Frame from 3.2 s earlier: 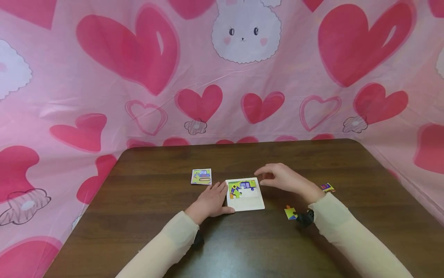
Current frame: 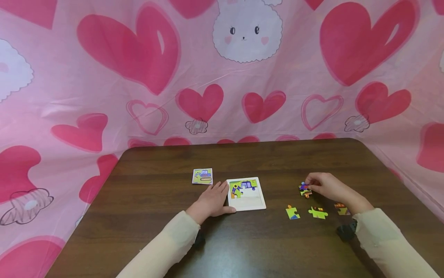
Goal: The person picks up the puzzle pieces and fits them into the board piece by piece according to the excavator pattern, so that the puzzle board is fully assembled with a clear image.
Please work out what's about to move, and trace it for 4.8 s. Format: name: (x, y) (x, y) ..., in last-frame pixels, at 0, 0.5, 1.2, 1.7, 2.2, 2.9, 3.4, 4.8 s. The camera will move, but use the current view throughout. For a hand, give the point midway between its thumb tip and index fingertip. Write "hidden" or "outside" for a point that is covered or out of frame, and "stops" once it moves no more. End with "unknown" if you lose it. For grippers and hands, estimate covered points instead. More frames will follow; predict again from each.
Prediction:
purple, red and orange puzzle piece: (305, 189) (287, 186) (257, 191) (246, 192) stops
right hand: (309, 189) (291, 185) (259, 190) (247, 192) (245, 193) (245, 196) (248, 191) (325, 183)

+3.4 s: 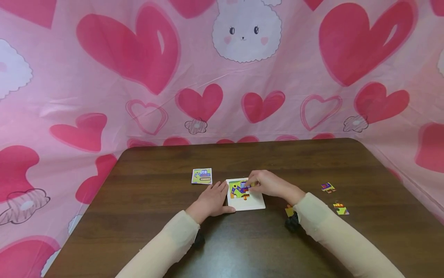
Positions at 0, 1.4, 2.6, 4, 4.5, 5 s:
purple and green puzzle piece: (328, 188) (328, 188) (326, 186) (275, 179) (257, 188) (255, 191)
right hand: (248, 191) (324, 183) (333, 190) (281, 184) (262, 192) (257, 195)

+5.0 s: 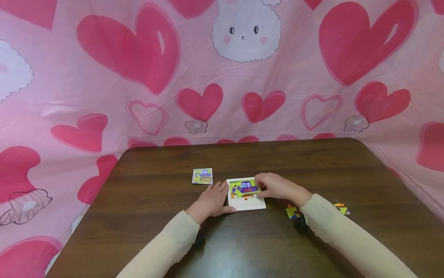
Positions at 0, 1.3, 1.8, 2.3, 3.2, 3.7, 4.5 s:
green puzzle piece with blue triangle: (293, 212) (293, 212) (293, 212) (293, 212) (295, 213) (294, 211) (286, 202)
right hand: (258, 195) (254, 197) (256, 194) (269, 196) (296, 216) (297, 214) (291, 208)

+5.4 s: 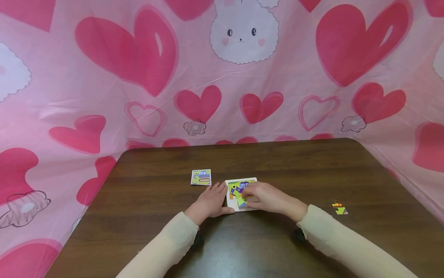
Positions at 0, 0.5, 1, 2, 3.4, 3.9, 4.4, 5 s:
lime green puzzle piece with side tabs: (316, 213) (316, 213) (316, 213) hidden (315, 212) (315, 212) (303, 202) (276, 194)
right hand: (244, 206) (238, 209) (236, 210) (254, 197) (319, 217) (320, 216) (307, 206) (280, 199)

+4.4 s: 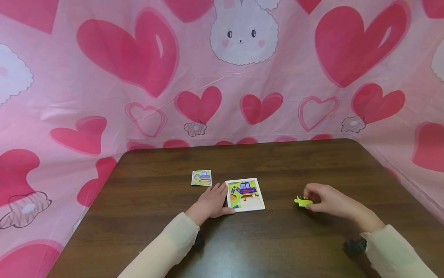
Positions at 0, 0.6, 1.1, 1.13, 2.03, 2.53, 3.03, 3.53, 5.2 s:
lime green puzzle piece with side tabs: (303, 202) (276, 194) (255, 199) (254, 199) (245, 203) stops
right hand: (307, 206) (280, 199) (258, 204) (256, 204) (245, 208) (246, 209) (247, 207) (269, 192) (346, 214)

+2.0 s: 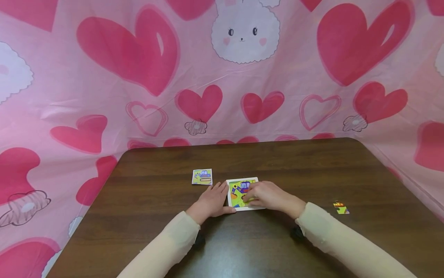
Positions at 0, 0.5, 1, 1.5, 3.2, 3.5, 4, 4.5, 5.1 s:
green puzzle piece with orange tread: (341, 208) (341, 208) (341, 208) (341, 208) (341, 208) (339, 204) (324, 193) (294, 188) (265, 192)
right hand: (246, 208) (247, 209) (247, 207) (270, 192) (348, 214) (345, 210) (328, 198) (299, 193) (269, 197)

